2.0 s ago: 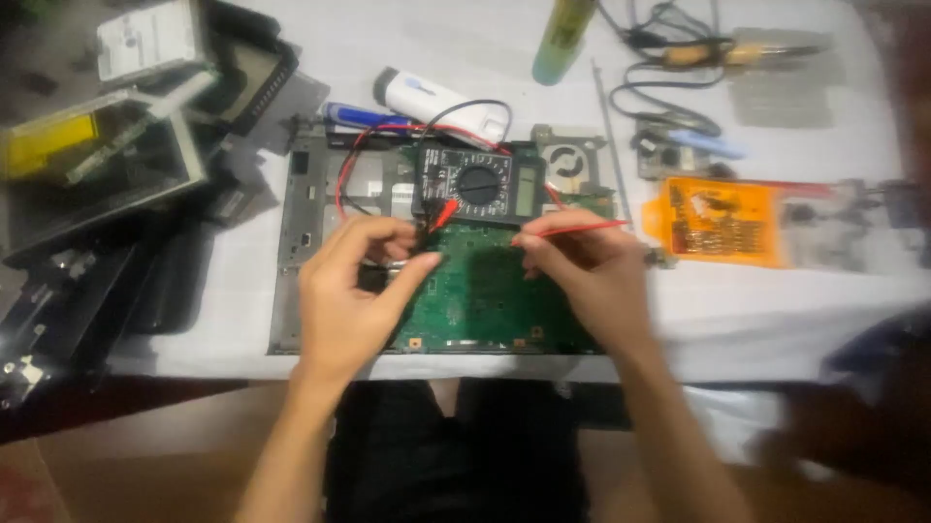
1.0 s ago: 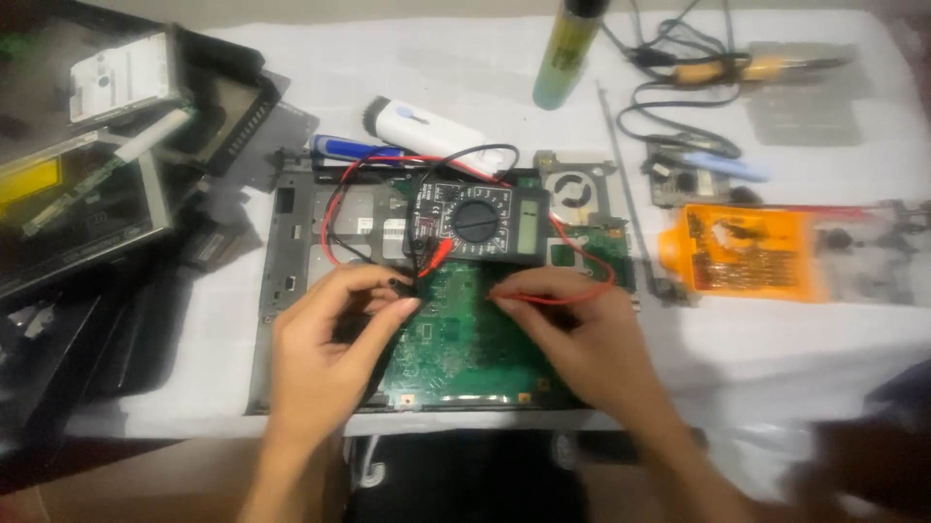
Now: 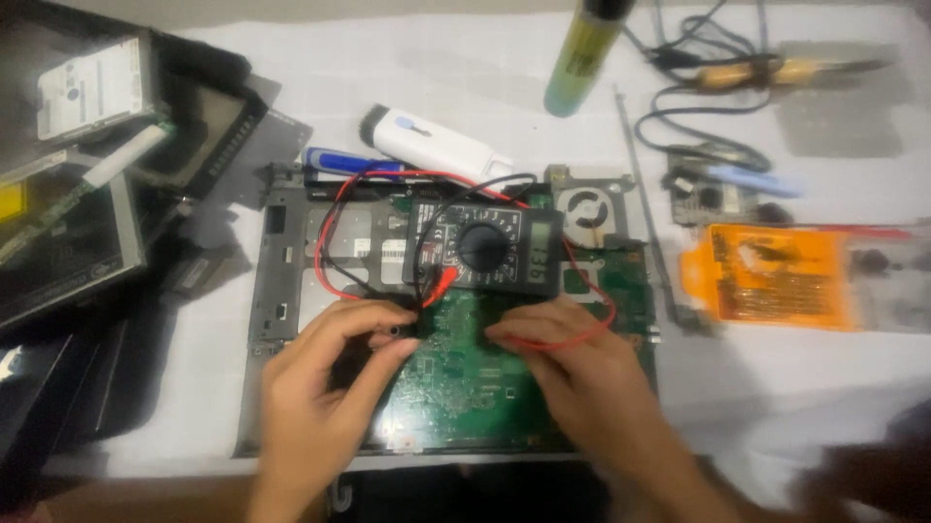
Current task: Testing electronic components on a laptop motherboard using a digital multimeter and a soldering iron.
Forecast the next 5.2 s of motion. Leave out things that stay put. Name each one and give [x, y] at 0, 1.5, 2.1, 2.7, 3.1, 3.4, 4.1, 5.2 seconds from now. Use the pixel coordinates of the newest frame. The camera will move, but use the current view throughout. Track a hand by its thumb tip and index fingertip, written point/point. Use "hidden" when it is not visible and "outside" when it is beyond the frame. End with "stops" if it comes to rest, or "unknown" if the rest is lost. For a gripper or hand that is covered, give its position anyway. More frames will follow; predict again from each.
right hand: [519, 341]/[492, 335] [500, 345]/[484, 334] [504, 343]/[496, 330] [501, 341]/[493, 331] [500, 341]/[492, 334] [504, 339]/[498, 329] [507, 333]/[487, 327] [513, 331]/[486, 325]

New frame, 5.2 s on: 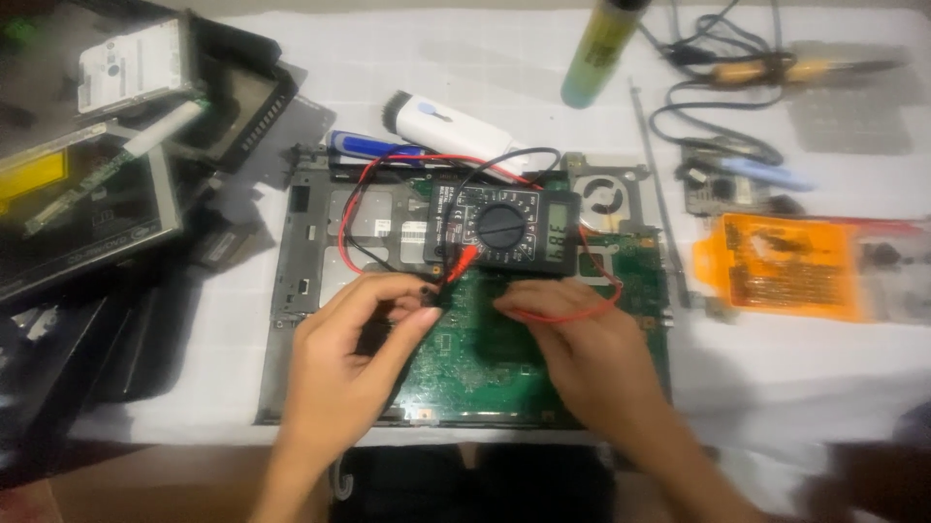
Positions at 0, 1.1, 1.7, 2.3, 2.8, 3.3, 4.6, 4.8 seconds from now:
red multimeter probe: [519, 312] [492, 298] [497, 304] [496, 304] [506, 348] [507, 351] hidden hidden
wooden-handled soldering iron: [794, 71] [794, 71] [794, 71] [794, 71] [794, 71] [794, 71] [783, 61] [859, 32]
left hand: [430, 316]/[432, 298] [430, 318]/[430, 298] [430, 316]/[432, 299] [432, 316]/[434, 299] [433, 322]/[433, 299] [433, 321]/[431, 301] [690, 2]/outside [702, 14]/outside
right hand: [528, 312]/[501, 307] [505, 312]/[490, 292] [521, 320]/[478, 296] [521, 320]/[479, 298] [514, 366]/[491, 361] [507, 374]/[484, 368] [778, 85]/[780, 63] [868, 44]/[856, 18]

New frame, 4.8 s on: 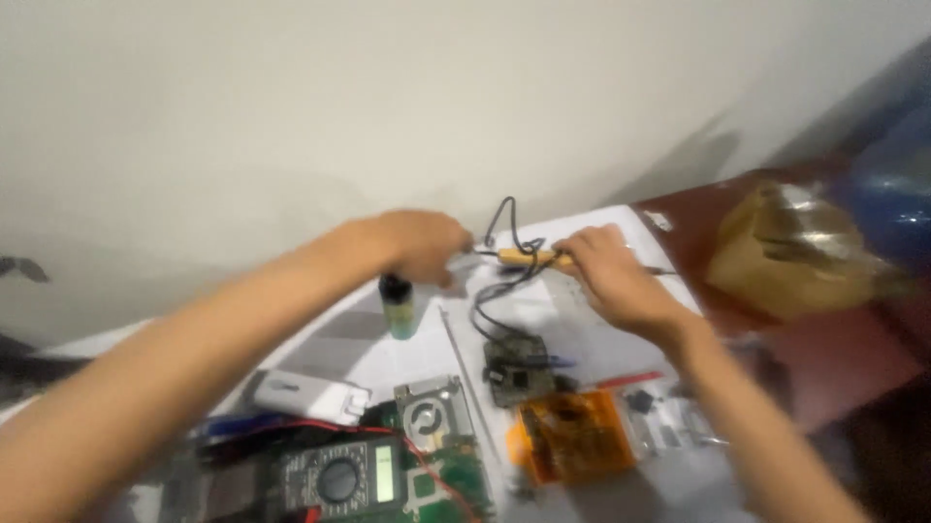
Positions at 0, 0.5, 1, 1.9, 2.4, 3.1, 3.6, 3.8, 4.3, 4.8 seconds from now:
wooden-handled soldering iron: [563, 261] [521, 231] [416, 310] [316, 338] [409, 396] [484, 342] hidden [528, 326] [611, 433] [526, 450]
left hand: [454, 283]/[464, 254] [404, 203]/[435, 164] outside [322, 435]/[343, 323] outside [249, 374]/[175, 304] [385, 500]/[385, 397] outside [268, 390]/[313, 370] [286, 355]/[292, 317]
right hand: [567, 271]/[559, 253] [548, 252]/[552, 182] [554, 263]/[515, 213] [415, 310]/[363, 265] [494, 307]/[492, 262] [523, 250]/[465, 276] unknown

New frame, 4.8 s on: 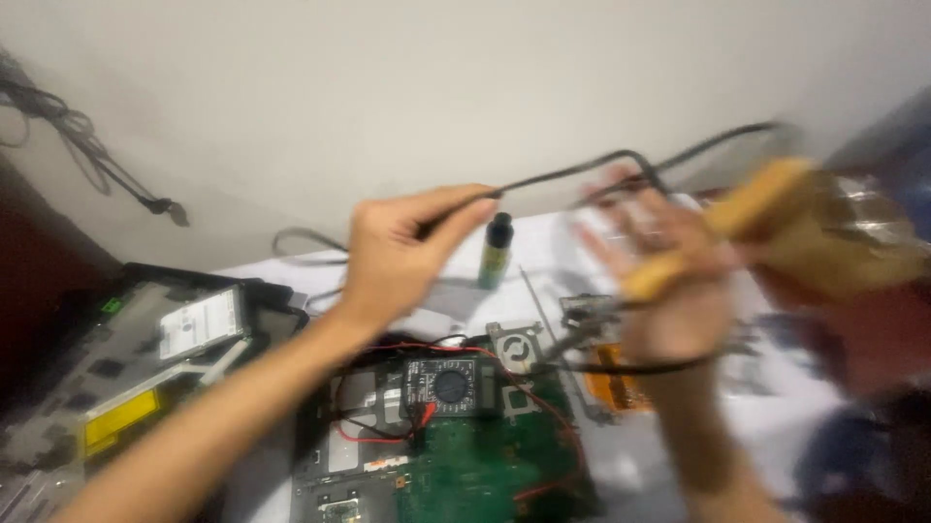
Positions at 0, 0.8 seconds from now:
wooden-handled soldering iron: [684, 259] [669, 162]
left hand: [490, 214]/[493, 190] [453, 127]/[453, 143]
right hand: [704, 227]/[652, 199] [644, 154]/[626, 180]

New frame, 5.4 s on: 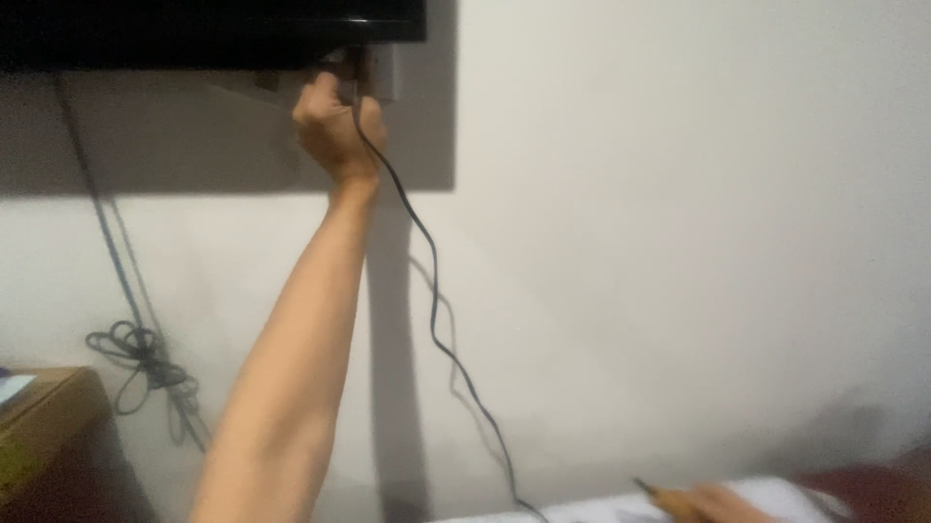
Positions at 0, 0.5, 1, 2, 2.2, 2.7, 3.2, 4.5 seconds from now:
left hand: [355, 118]/[347, 111] [358, 138]/[355, 125] [384, 328]/[381, 309] outside outside outside [718, 517]/[715, 506] [630, 432]/[621, 458]

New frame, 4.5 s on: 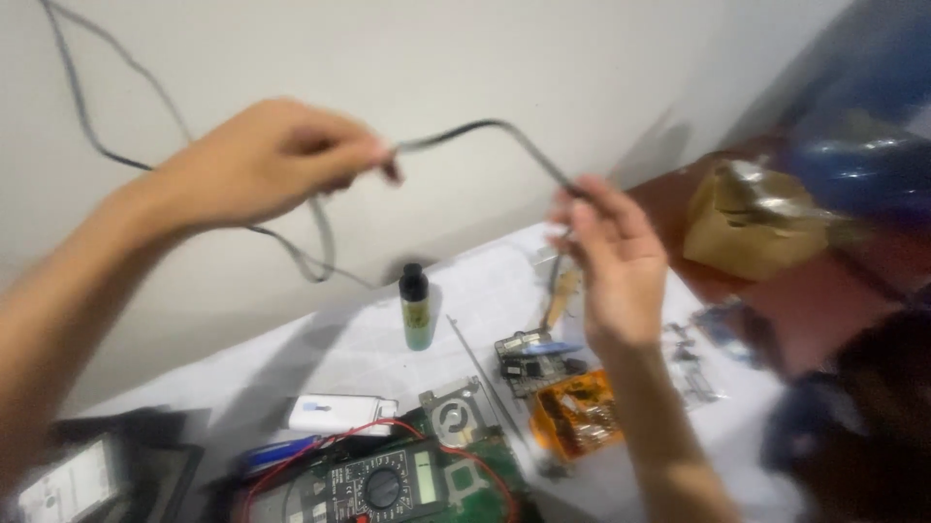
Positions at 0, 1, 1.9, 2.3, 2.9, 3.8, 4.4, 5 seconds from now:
wooden-handled soldering iron: [563, 291] [558, 273] [519, 277] [515, 275] [517, 268] stops
green spray bottle with black cap: [416, 308] [416, 308] [366, 342] [375, 327] [406, 301] [497, 280] [496, 289] [496, 289]
left hand: [383, 161]/[391, 196] [316, 270]/[326, 245] [323, 363]/[362, 319] [344, 350]/[356, 313] [409, 317]/[407, 283] [509, 301]/[489, 251] [400, 347]/[396, 317] outside/[275, 512]
right hand: [577, 216]/[577, 187] [549, 296]/[536, 297] [494, 278]/[492, 267] [501, 283]/[486, 268] [502, 285]/[489, 265] [499, 327]/[505, 277] [516, 363]/[506, 338] outside/[468, 494]

